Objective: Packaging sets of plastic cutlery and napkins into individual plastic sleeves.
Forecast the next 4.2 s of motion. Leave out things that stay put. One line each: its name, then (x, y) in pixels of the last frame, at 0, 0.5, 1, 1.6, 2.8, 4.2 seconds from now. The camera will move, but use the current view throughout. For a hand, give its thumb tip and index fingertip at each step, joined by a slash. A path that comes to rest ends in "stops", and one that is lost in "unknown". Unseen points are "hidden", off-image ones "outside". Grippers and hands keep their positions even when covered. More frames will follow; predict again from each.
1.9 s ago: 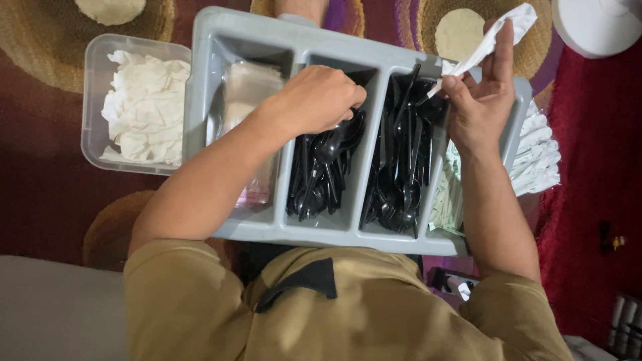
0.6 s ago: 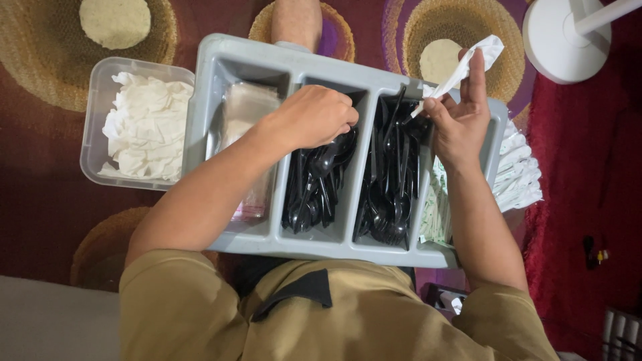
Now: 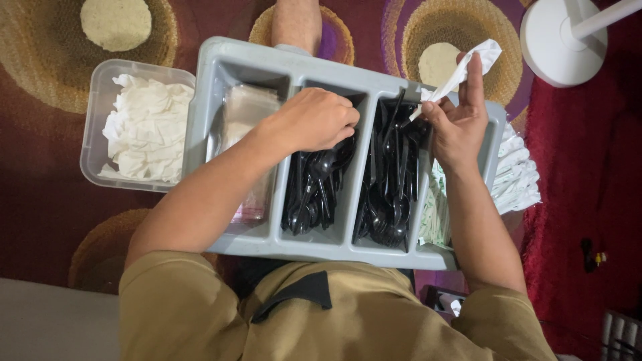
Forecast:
black plastic cutlery wrapped in a white napkin: (457, 76) (458, 76) (458, 76) (457, 76) (456, 77) (522, 93)
left hand: (351, 130)/(339, 129) (346, 132)/(336, 133) (346, 133)/(340, 132) (345, 133)/(340, 133) (344, 131)/(339, 132) (430, 156)/(428, 166)
right hand: (423, 103)/(477, 58) (423, 103)/(477, 58) (423, 104)/(477, 59) (423, 104)/(476, 59) (423, 104)/(475, 59) (534, 89)/(554, 102)

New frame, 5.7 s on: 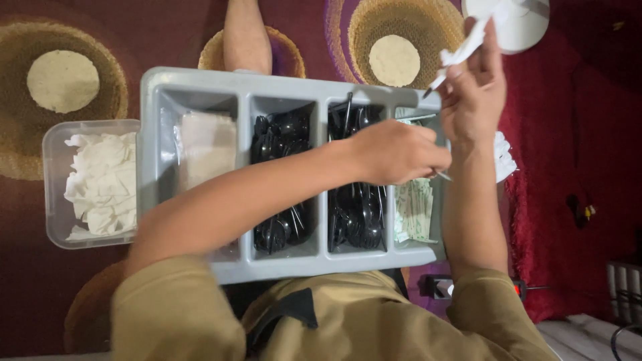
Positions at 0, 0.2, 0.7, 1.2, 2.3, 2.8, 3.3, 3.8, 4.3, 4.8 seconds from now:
black plastic cutlery wrapped in a white napkin: (466, 47) (422, 61) (328, 120) (330, 121) (332, 123) (339, 120) (335, 120) stops
green and white toothpick packet: (440, 173) (392, 109) (322, 148) (322, 150) (325, 151) (335, 148) (332, 146) stops
left hand: (431, 169)/(429, 168) (396, 140)/(399, 143) (317, 143)/(321, 132) (322, 146)/(321, 136) (323, 148)/(322, 140) (222, 152)/(213, 154) (203, 142)/(203, 147) (185, 127)/(191, 133) (160, 141)/(177, 136) (214, 131)/(219, 141)
right hand: (446, 67)/(488, 19) (396, 92)/(437, 34) (318, 165)/(331, 102) (322, 162)/(336, 100) (323, 160)/(336, 101) (332, 152)/(346, 94) (329, 152)/(340, 93) (327, 153)/(339, 94) (327, 152)/(335, 97) (327, 153)/(335, 97)

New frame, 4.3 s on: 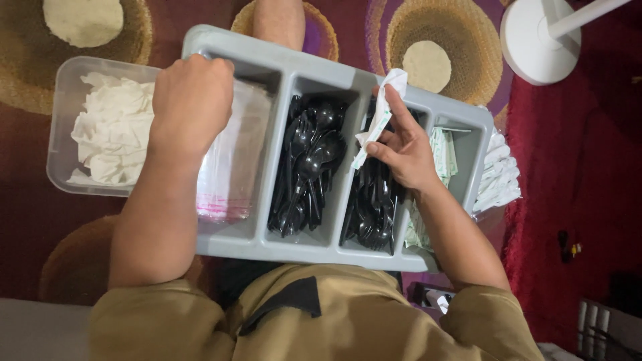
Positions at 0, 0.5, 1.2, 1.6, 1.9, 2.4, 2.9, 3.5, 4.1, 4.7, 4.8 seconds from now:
black plastic cutlery wrapped in a white napkin: (380, 115) (381, 116) (385, 125) (376, 129) (375, 124) (404, 107) (408, 105) (368, 137) (347, 159) stops
green and white toothpick packet: (371, 141) (371, 142) (373, 156) (366, 159) (365, 154) (386, 136) (390, 132) (360, 166) (346, 188) stops
clear plastic sleeve: (227, 140) (228, 145) (336, 157) (340, 152) (342, 159) (352, 147) (356, 138) (316, 83) (300, 74) (317, 84) (322, 81)
left hand: (196, 98)/(214, 96) (259, 99)/(260, 110) (345, 129)/(349, 97) (348, 124)/(344, 105) (360, 142)/(365, 114) (347, 148)/(355, 142) (343, 150)/(353, 131) (324, 93)/(299, 62) (317, 78)/(287, 44) (340, 95)/(311, 56) (340, 102)/(318, 64)
right hand: (367, 144)/(387, 90) (368, 145)/(388, 90) (369, 164)/(393, 100) (364, 166)/(385, 106) (362, 160)/(385, 101) (381, 141)/(418, 86) (384, 137)/(426, 82) (359, 177)/(369, 117) (347, 196)/(341, 141) stops

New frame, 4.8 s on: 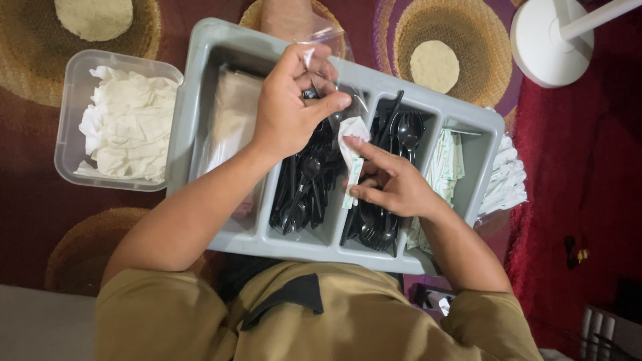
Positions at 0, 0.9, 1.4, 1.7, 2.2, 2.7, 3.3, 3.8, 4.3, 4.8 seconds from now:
black plastic cutlery wrapped in a white napkin: (353, 155) (361, 140) (359, 138) (359, 136) (362, 127) (353, 115) (346, 102) (348, 103) (348, 106) (339, 104)
green and white toothpick packet: (352, 183) (362, 167) (360, 165) (362, 161) (364, 152) (360, 134) (360, 123) (361, 119) (360, 123) (355, 122)
clear plastic sleeve: (331, 78) (328, 94) (331, 96) (348, 99) (353, 106) (346, 102) (332, 88) (336, 91) (337, 98) (330, 97)
left hand: (348, 100)/(327, 61) (347, 110)/(336, 61) (351, 113)/(331, 58) (359, 131)/(349, 73) (363, 141)/(356, 89) (365, 131)/(353, 86) (358, 115)/(338, 80) (368, 122)/(348, 105) (371, 125)/(364, 104) (370, 119)/(364, 104)
right hand: (352, 191)/(347, 139) (363, 178)/(375, 161) (363, 174)/(368, 165) (362, 174)/(368, 163) (367, 163)/(392, 144) (363, 159)/(382, 137) (369, 150)/(383, 134) (375, 144)/(383, 136) (375, 148)/(392, 130) (371, 147)/(383, 130)

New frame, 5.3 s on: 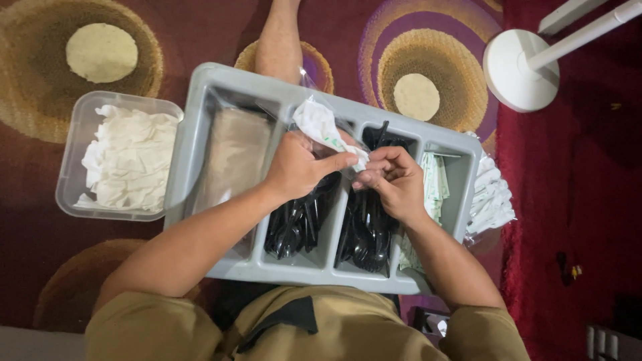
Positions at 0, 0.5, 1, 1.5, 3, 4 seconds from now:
black plastic cutlery wrapped in a white napkin: (328, 131) (320, 126) (327, 123) (355, 163) (522, 205) hidden
green and white toothpick packet: (343, 149) (336, 147) (343, 154) (351, 194) hidden hidden
clear plastic sleeve: (326, 130) (321, 128) (333, 134) (353, 179) (512, 211) hidden
left hand: (357, 158)/(354, 145) (359, 156)/(351, 152) (364, 169)/(348, 167) (356, 209)/(348, 206) (302, 126)/(293, 88) (320, 132)/(307, 91)
right hand: (362, 175)/(371, 156) (364, 174)/(371, 159) (361, 180)/(367, 159) (377, 203)/(359, 163) (501, 216)/(527, 197) (382, 107)/(384, 87)

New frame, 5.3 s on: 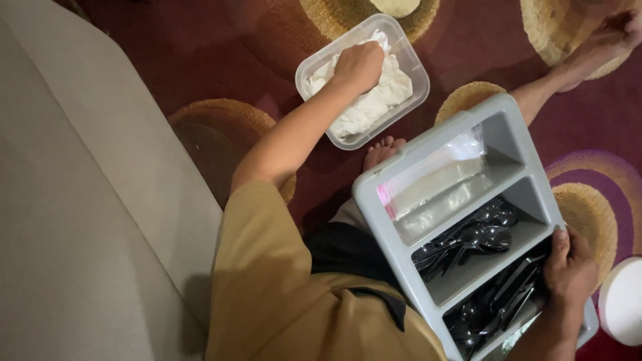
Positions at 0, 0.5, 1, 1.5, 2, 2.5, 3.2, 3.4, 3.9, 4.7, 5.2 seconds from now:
white paper napkin: (378, 43) (382, 44) (522, 88) (539, 256) (555, 266) (567, 262) (556, 268) (559, 262) (575, 237) (550, 268) (555, 284)
left hand: (364, 69)/(370, 73) (374, 65)/(383, 71) (517, 75)/(561, 61) (538, 251)/(551, 245) (561, 265)/(573, 259) (584, 254)/(591, 250) (588, 259)/(589, 263) (585, 258)/(585, 255) (604, 201)/(609, 202) (609, 275)/(629, 276) (595, 273)/(611, 273)
right hand: (562, 231)/(564, 226) (561, 234)/(560, 231) (554, 234)/(558, 229) (576, 260)/(591, 244) (550, 270)/(566, 262) (558, 266)/(589, 263) (556, 267)/(556, 263) (578, 269)/(574, 266) (600, 277)/(593, 272) (543, 269)/(547, 266) (550, 314)/(582, 284)

